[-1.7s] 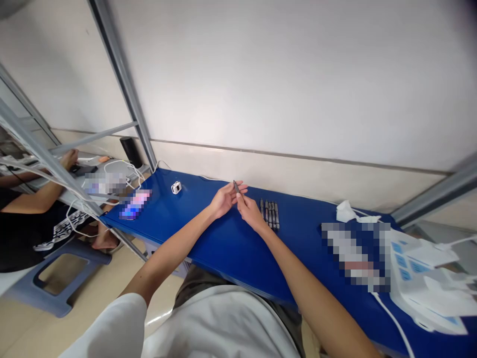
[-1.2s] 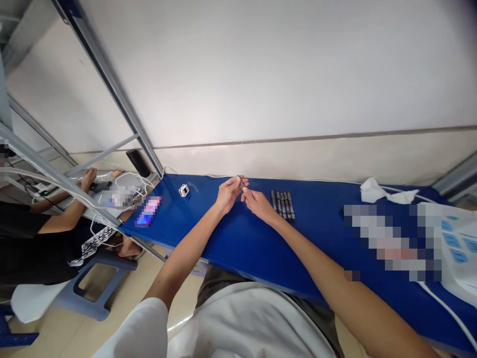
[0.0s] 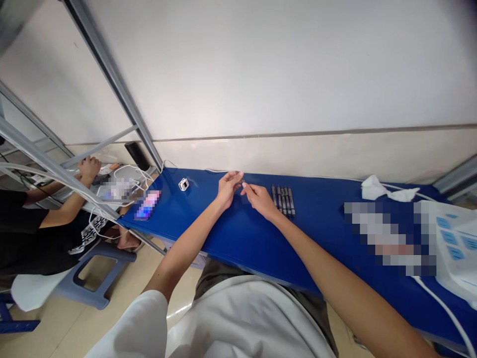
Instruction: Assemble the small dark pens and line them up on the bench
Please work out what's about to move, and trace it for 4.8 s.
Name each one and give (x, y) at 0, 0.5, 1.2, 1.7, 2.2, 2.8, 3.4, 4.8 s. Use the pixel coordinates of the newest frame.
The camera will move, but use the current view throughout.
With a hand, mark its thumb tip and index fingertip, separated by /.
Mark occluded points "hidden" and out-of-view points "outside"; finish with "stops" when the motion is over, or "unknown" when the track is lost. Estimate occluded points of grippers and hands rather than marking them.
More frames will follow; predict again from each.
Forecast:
left hand: (242, 172)/(240, 174) (242, 172)/(240, 176) (240, 171)/(243, 172) (242, 171)/(240, 177) (242, 173)/(245, 172) (237, 169)/(237, 172) (227, 165)/(227, 165) (227, 163)/(228, 164)

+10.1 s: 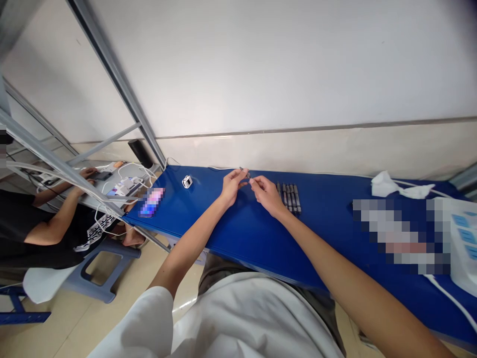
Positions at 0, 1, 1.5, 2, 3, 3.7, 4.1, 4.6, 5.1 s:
dark pen with red refill: (250, 179) (249, 184) (248, 185) (248, 185) (251, 178) (252, 179) (256, 175) (275, 182) (283, 188)
right hand: (250, 178)/(252, 185) (245, 183)/(249, 185) (244, 184)/(248, 184) (244, 184)/(247, 183) (250, 179)/(251, 184) (249, 179)/(251, 184) (258, 174)/(258, 175) (286, 159)/(282, 173) (298, 165)/(296, 179)

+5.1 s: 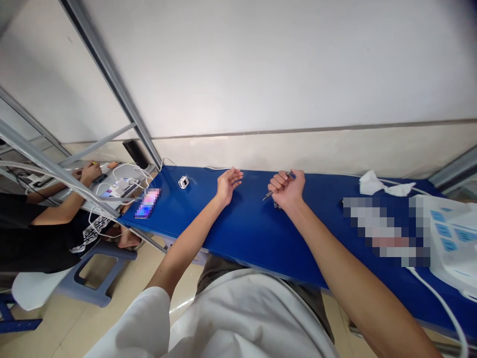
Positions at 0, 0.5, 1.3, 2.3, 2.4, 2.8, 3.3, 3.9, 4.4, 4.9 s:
dark pen with red refill: (277, 187) (277, 186) (271, 175) (233, 181) (233, 181) hidden hidden hidden hidden hidden
small dark pen: hidden hidden hidden hidden hidden hidden hidden (255, 187) (254, 176) (256, 176)
left hand: (235, 165)/(239, 170) (239, 166)/(242, 172) (255, 176)/(253, 177) (235, 181)/(238, 177) (235, 181)/(238, 177) (237, 176)/(239, 173) (249, 181)/(253, 179) (250, 183)/(254, 181) (244, 174)/(242, 168) (245, 174)/(246, 171)
right hand: (292, 164)/(289, 178) (293, 163)/(289, 178) (289, 160)/(277, 174) (264, 184)/(274, 181) (264, 184)/(274, 182) (265, 187)/(267, 183) (250, 192)/(256, 190) (251, 190)/(252, 187) (255, 176)/(257, 180) (255, 173)/(254, 178)

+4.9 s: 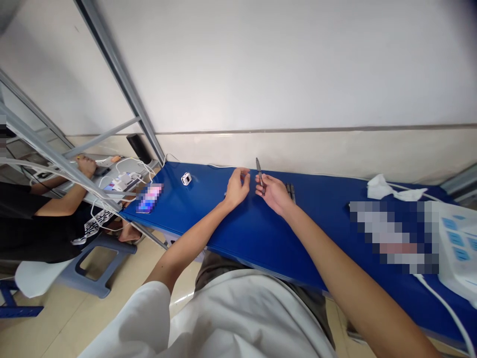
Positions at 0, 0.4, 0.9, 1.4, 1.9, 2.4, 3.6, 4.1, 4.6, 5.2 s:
small dark pen: (260, 176) (253, 180) (250, 180) (248, 179) (248, 179) (248, 179) (246, 174) stops
left hand: (249, 174)/(250, 171) (247, 167)/(254, 169) (241, 165)/(246, 165) (239, 164)/(244, 164) (242, 164)/(244, 166) (243, 164)/(243, 169) (241, 165)/(243, 164) stops
right hand: (259, 173)/(258, 178) (251, 180)/(253, 183) (249, 177)/(254, 191) (249, 175)/(254, 191) (251, 175)/(256, 191) (248, 177)/(255, 192) (247, 181)/(246, 184) stops

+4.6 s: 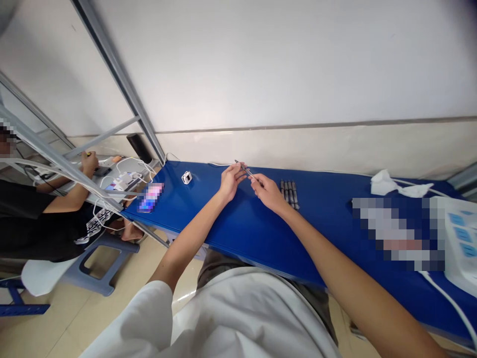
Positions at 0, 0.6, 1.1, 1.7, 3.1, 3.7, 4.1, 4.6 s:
small dark pen: (247, 172) (246, 172) (246, 174) (248, 174) (242, 172) (234, 169) stops
left hand: (242, 162)/(243, 165) (239, 161)/(242, 162) (239, 160)/(238, 165) (246, 163)/(242, 169) (234, 158)/(235, 161) (231, 157)/(232, 159) stops

